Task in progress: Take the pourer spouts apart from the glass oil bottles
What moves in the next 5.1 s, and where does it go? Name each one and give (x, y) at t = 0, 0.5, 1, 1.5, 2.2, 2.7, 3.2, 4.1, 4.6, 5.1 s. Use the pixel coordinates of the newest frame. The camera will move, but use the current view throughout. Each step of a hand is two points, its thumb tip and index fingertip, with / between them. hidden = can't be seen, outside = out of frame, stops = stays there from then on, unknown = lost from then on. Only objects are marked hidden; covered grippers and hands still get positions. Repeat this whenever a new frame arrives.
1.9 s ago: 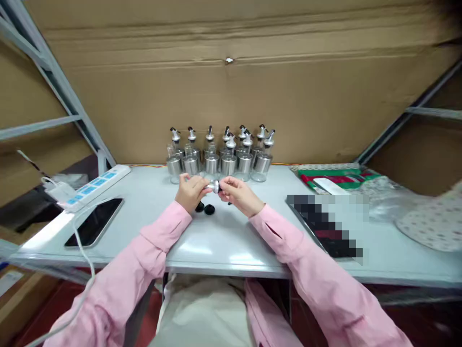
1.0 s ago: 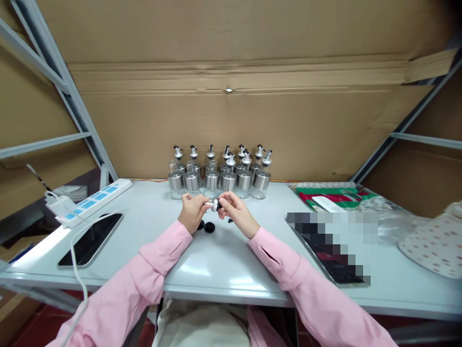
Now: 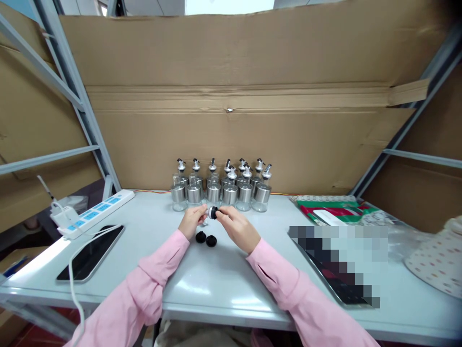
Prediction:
black round spout stopper: (214, 213) (217, 214) (216, 213) (221, 210) (219, 224) (215, 231) (211, 235) stops
glass oil bottle with steel sleeve: (230, 195) (230, 195) (230, 195) (230, 195) (230, 195) (230, 195) (230, 195) (239, 195) (226, 237) (232, 256)
silver pourer spout: (232, 174) (232, 174) (232, 174) (232, 174) (232, 174) (232, 174) (232, 174) (239, 170) (229, 205) (235, 220)
left hand: (208, 203)/(204, 219) (207, 208)/(209, 217) (205, 206)/(205, 218) (202, 208)/(203, 207) (208, 216)/(209, 215) (209, 219)/(210, 214) (208, 217)/(209, 214) (211, 214)/(210, 204) (243, 253)/(229, 229) (242, 278)/(239, 252)
right hand: (221, 219)/(211, 216) (219, 215)/(221, 212) (223, 216)/(218, 214) (227, 214)/(220, 211) (223, 226)/(215, 223) (217, 235)/(208, 226) (208, 244)/(205, 234) (233, 175)/(237, 169) (215, 207)/(220, 197) (218, 201)/(228, 221)

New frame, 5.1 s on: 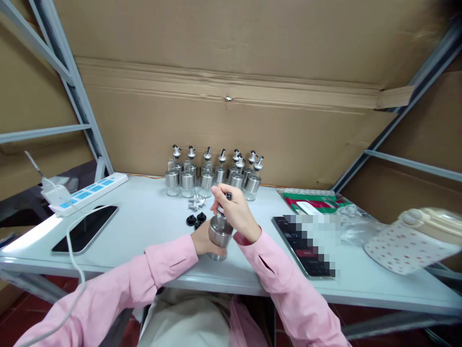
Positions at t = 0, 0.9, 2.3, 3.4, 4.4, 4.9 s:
glass oil bottle with steel sleeve: (220, 234) (219, 247) (235, 206) (221, 183) stops
silver pourer spout: (225, 201) (220, 212) (253, 178) (226, 187) (211, 201) (211, 205)
black round spout stopper: hidden hidden hidden (221, 192) (207, 206) (206, 210)
left hand: (228, 254)/(227, 233) (219, 275)/(229, 254) (227, 269)/(239, 246) (219, 205)/(218, 194) (217, 214)/(211, 202) (219, 211)/(212, 211)
right hand: (211, 185)/(219, 204) (204, 198)/(217, 217) (240, 178)/(246, 185) (221, 184)/(226, 179) (213, 200)/(214, 191) (212, 204)/(211, 196)

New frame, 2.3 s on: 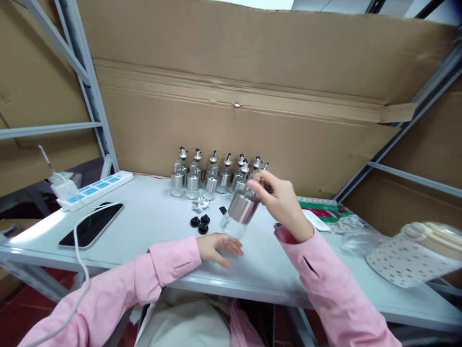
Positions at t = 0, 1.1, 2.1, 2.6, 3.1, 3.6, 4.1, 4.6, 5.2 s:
glass oil bottle with steel sleeve: (242, 209) (227, 186) stops
silver pourer spout: (260, 182) (231, 190) (216, 204) (215, 207) (215, 210) (215, 211) (215, 210) (211, 207) (209, 206)
black round spout stopper: hidden (226, 195) (211, 208) (211, 212) (212, 214) (212, 214) (211, 215) hidden hidden
small black spout lever: hidden hidden (222, 197) (219, 200) (218, 205) (218, 204) (219, 203) (227, 207) (234, 210)
left hand: (231, 271)/(241, 249) (224, 208)/(223, 197) (221, 217)/(216, 204) (223, 213)/(215, 213) (222, 218)/(218, 215) (221, 216)/(213, 217) (222, 219)/(214, 216) (217, 209)/(210, 211) (216, 209)/(208, 209)
right hand: (248, 182)/(253, 189) (227, 187)/(231, 182) (219, 203)/(219, 193) (218, 206)/(216, 198) (218, 205)/(217, 207) (219, 203)/(219, 209) (215, 208)/(216, 200) (226, 195)/(225, 207) (236, 204)/(236, 206)

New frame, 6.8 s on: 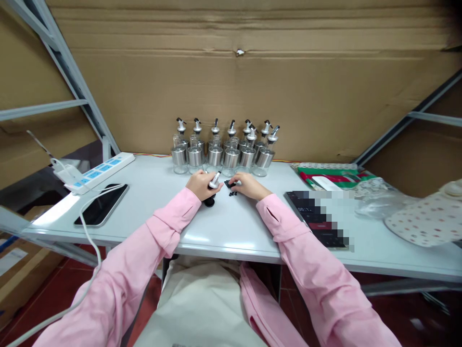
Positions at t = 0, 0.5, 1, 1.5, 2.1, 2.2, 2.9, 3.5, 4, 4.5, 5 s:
left hand: (222, 184)/(213, 185) (221, 184)/(214, 185) (221, 184)/(213, 185) (221, 184)/(214, 185) (221, 185)/(214, 185) (221, 185)/(214, 185) (221, 185)/(214, 185) (222, 185)/(214, 185) (228, 196)/(216, 192) (229, 196)/(217, 193) (234, 194)/(218, 194)
right hand: (232, 188)/(229, 185) (230, 188)/(228, 188) (232, 186)/(230, 187) (232, 175)/(232, 183) (231, 176)/(229, 183) (232, 175)/(231, 182) (234, 173)/(234, 183) (230, 175)/(229, 182) (224, 170)/(226, 183) (222, 174)/(229, 184) (225, 169)/(230, 182)

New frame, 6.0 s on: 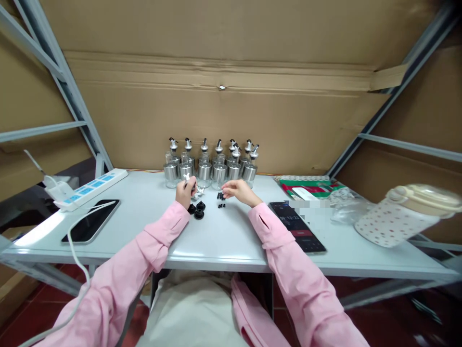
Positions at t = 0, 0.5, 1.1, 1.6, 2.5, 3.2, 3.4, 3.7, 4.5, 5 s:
silver pourer spout: (188, 181) (191, 187) (190, 185) (191, 186) (195, 187) (198, 189) (197, 189) (200, 187) (207, 190) (213, 189)
tiny black spout cap: (223, 191) (228, 193) (232, 202) (227, 205) (219, 207) stops
left hand: (195, 176)/(194, 190) (200, 188)/(195, 191) (199, 186)/(193, 189) (201, 187)/(193, 192) (204, 188)/(194, 195) (207, 193)/(197, 198) (206, 192)/(198, 196) (207, 193)/(205, 186) (213, 197)/(209, 187) (210, 191)/(209, 187)
right hand: (220, 192)/(223, 192) (225, 195)/(228, 195) (234, 206)/(232, 205) (233, 206)/(226, 206) (217, 207)/(219, 209) (216, 207)/(220, 211) (217, 204)/(219, 207) (209, 198)/(208, 197) (211, 190)/(210, 194) (217, 181)/(217, 196)

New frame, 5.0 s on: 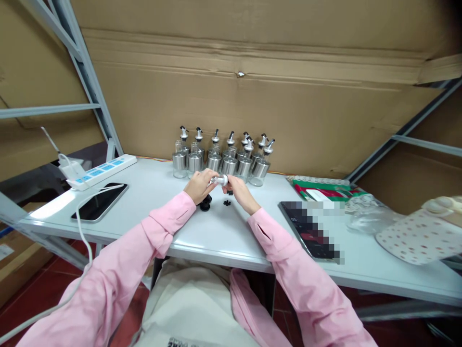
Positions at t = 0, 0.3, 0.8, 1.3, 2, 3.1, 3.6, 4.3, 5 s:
silver pourer spout: (222, 180) (221, 181) (210, 173) (202, 172) (209, 180) stops
black round spout stopper: (227, 181) (227, 182) (215, 174) (214, 173) (222, 173) (208, 192) stops
left hand: (218, 182)/(217, 179) (220, 187)/(215, 182) (207, 166)/(201, 178) (205, 164)/(196, 177) (207, 181)/(210, 180) (208, 187)/(210, 184) stops
right hand: (226, 173)/(225, 189) (225, 172)/(225, 191) (218, 169)/(214, 184) (216, 176)/(213, 171) (224, 176)/(219, 170) (212, 195)/(203, 191) (212, 192)/(202, 191) (214, 194)/(205, 191) (213, 196)/(203, 193)

